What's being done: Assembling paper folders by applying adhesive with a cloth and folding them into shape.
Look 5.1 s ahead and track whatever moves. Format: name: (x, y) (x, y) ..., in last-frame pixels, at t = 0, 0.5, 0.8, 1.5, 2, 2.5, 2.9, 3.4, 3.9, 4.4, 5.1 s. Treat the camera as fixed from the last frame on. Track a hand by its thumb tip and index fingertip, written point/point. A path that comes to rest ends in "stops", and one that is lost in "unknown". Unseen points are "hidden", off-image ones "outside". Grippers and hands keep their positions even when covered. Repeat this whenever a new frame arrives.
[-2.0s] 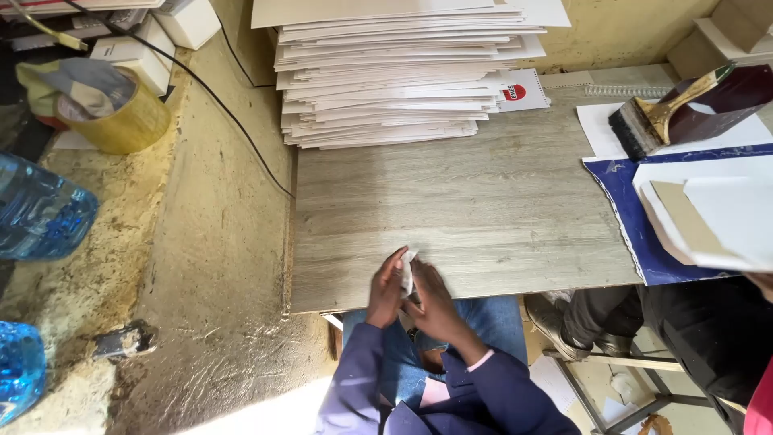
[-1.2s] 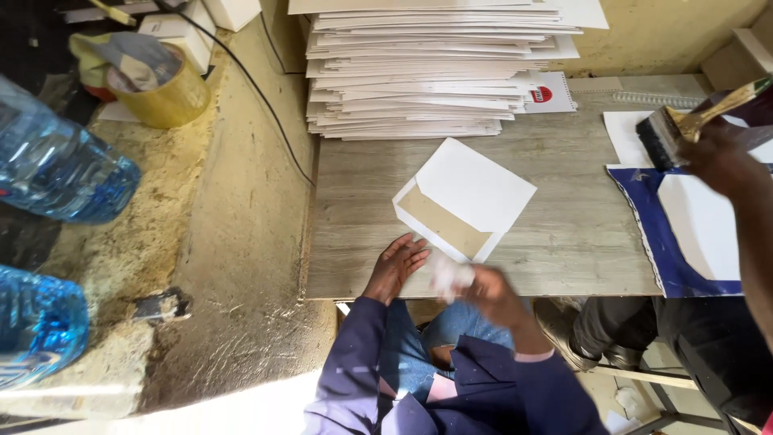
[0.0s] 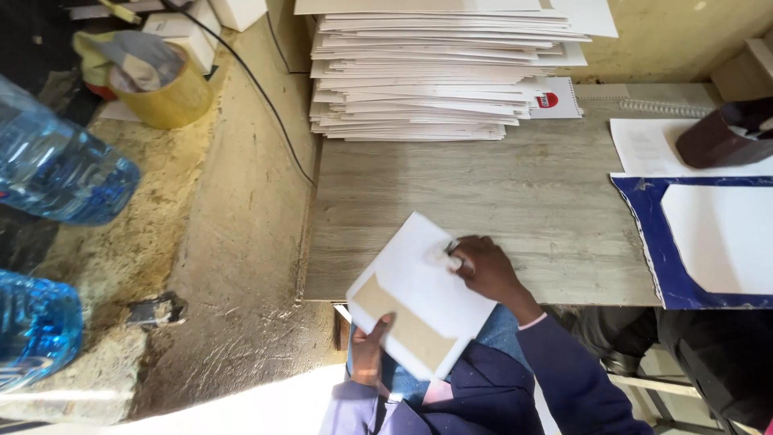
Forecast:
crumpled white cloth: (443, 256) (459, 146) (456, 159) (456, 159) (456, 159) (456, 159) (456, 159) (456, 159) (456, 159) (456, 159) (433, 208)
white paper and cardboard folder cover: (420, 296) (418, 319) (435, 306) (430, 279) (444, 260) (433, 255) stops
left hand: (390, 317)/(383, 306) (368, 317)/(360, 304) (384, 293)/(381, 279) (346, 234)/(338, 225) (369, 208)/(365, 209) (420, 227)/(426, 208) (421, 237)/(429, 217) (418, 234)/(422, 217) (392, 224)/(395, 212) (389, 224)/(393, 214) (381, 223)/(382, 210)
right hand: (451, 269)/(452, 259) (474, 194)/(494, 166) (454, 259)/(440, 243) (489, 219)/(489, 219) (505, 216)/(507, 210) (432, 230)/(443, 206) (430, 233)/(434, 224) (438, 233)/(457, 215) (460, 231)/(465, 212) (465, 231)/(499, 214) (434, 225)/(436, 218)

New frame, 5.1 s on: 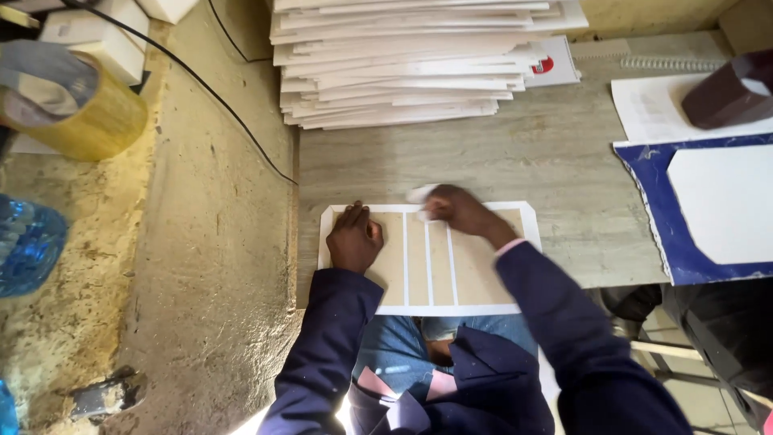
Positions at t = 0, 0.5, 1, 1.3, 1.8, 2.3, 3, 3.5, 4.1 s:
crumpled white cloth: (423, 199) (516, 140) stops
white paper and cardboard folder cover: (431, 260) (428, 260) (424, 311) (461, 320) (504, 259) (433, 239) (432, 250) stops
left hand: (369, 222)/(368, 208) (395, 254)/(389, 265) (375, 297)/(366, 289) (424, 281)/(419, 267) (380, 285)/(374, 275) (356, 198)/(351, 195) (424, 226)/(422, 199) (409, 224)/(417, 206) (384, 218)/(379, 208)
right hand: (426, 218)/(427, 209) (501, 171)/(499, 154) (454, 257)/(445, 232) (438, 234)/(430, 203) (597, 147)/(588, 134) (473, 194)/(469, 183) (429, 214)/(434, 209) (438, 217)/(464, 196) (460, 215)/(489, 197)

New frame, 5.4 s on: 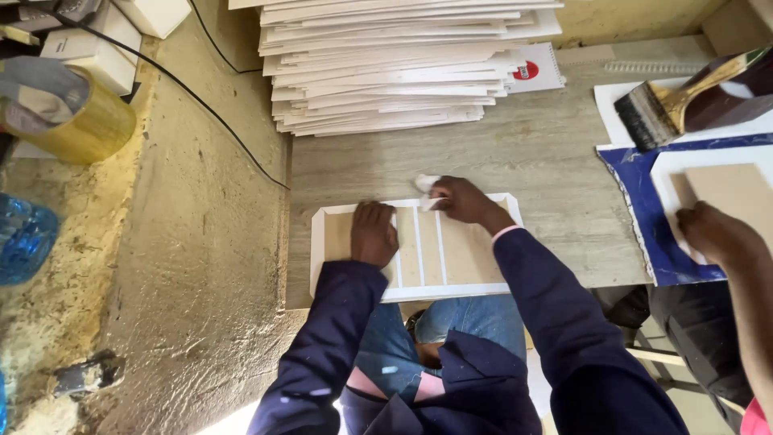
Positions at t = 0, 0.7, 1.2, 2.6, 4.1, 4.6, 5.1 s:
crumpled white cloth: (428, 190) (399, 176) (377, 187) (316, 205) (390, 156) stops
white paper and cardboard folder cover: (418, 248) (418, 248) (418, 249) (423, 249) (410, 303) (416, 291) (418, 284)
left hand: (389, 222)/(394, 210) (365, 220)/(361, 206) (363, 219)/(361, 204) (377, 240)/(375, 232) (329, 231)/(333, 223) (338, 196)/(344, 192) (365, 178)/(366, 174)
right hand: (427, 208)/(434, 200) (398, 190)/(403, 183) (377, 201)/(381, 195) (314, 224)/(323, 217) (444, 229)/(442, 232) (444, 171)/(439, 169) (473, 175)/(470, 180)

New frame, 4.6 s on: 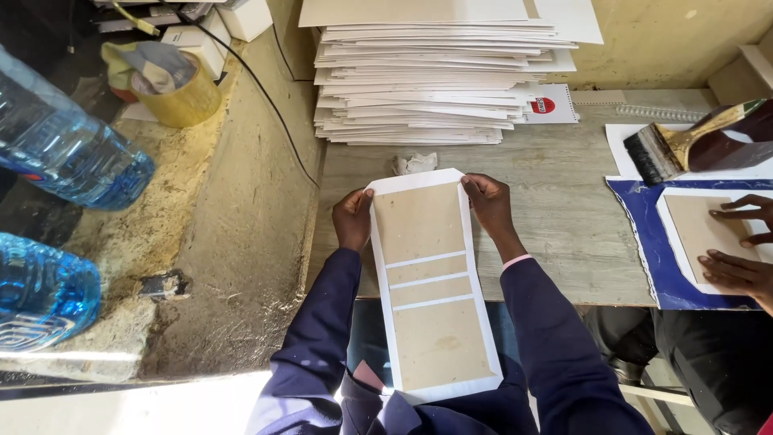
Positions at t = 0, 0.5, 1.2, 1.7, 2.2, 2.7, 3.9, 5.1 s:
crumpled white cloth: (415, 163) (415, 163) (415, 163) (415, 163) (415, 163) (415, 163) (399, 177) (472, 170)
white paper and cardboard folder cover: (431, 285) (433, 278) (431, 289) (434, 292) (437, 290) (434, 291) (434, 292) (418, 308)
left hand: (370, 191)/(375, 188) (396, 176)/(397, 174) (379, 204)/(380, 193) (390, 212)/(393, 211) (390, 213)/(396, 204) (406, 224)/(407, 205) (405, 224)/(411, 215) (365, 234)/(376, 231)
right hand: (466, 179)/(462, 177) (492, 185)/(489, 189) (482, 189)/(480, 196) (483, 205)/(476, 208) (405, 224)/(411, 203) (413, 223)/(414, 218) (402, 186)/(397, 180) (413, 310)/(414, 306)

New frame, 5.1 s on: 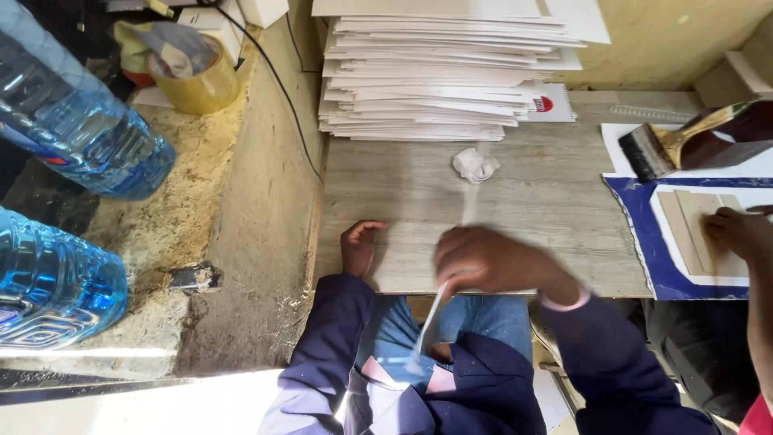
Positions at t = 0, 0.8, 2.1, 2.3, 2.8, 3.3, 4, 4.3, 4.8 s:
crumpled white cloth: (475, 166) (475, 166) (475, 166) (475, 166) (475, 166) (475, 166) (475, 166) (475, 166) (463, 206)
left hand: (371, 227)/(383, 224) (379, 229)/(394, 225) (396, 226)/(403, 219) (403, 228)/(405, 221) (396, 211)/(399, 210) (407, 234)/(411, 225) (420, 229)/(424, 214) (422, 231)/(427, 216) (418, 230)/(425, 224)
right hand: (439, 298)/(439, 294) (486, 228)/(482, 224) (509, 217)/(504, 217) (512, 213)/(505, 213) (474, 208)/(475, 204) (419, 225)/(425, 208) (430, 235)/(459, 217) (473, 181)/(468, 167) (460, 217)/(466, 214)

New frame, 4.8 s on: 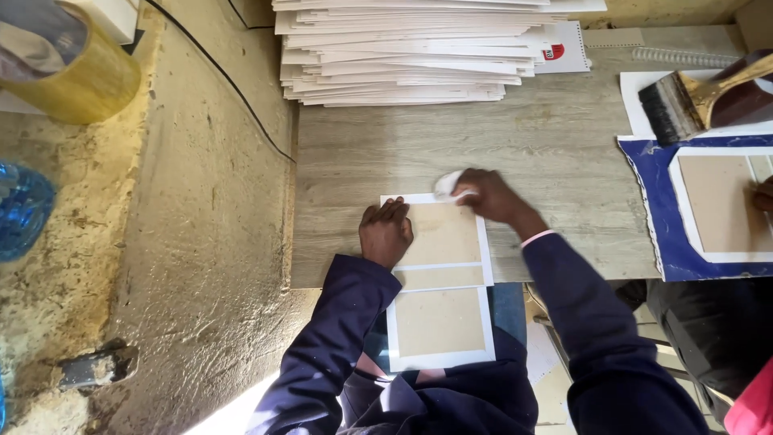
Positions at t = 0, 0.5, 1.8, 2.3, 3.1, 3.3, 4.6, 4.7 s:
crumpled white cloth: (452, 187) (484, 176) (536, 228) (429, 178) (405, 167) (406, 156) (502, 175) (515, 157)
white paper and cardboard folder cover: (438, 282) (441, 283) (443, 208) (440, 199) (438, 198) (438, 200) stops
left hand: (401, 216)/(410, 208) (404, 306)/(383, 290) (413, 226)/(407, 201) (420, 217)/(402, 192) (401, 213)/(387, 189) (400, 213)/(387, 190) (427, 213)/(410, 189) (427, 213)/(409, 190)
right hand: (449, 201)/(456, 196) (487, 188)/(487, 181) (539, 235)/(542, 221) (436, 185)/(434, 182) (411, 180)/(409, 181) (407, 171)/(408, 169) (490, 179)/(504, 182) (509, 159)/(525, 165)

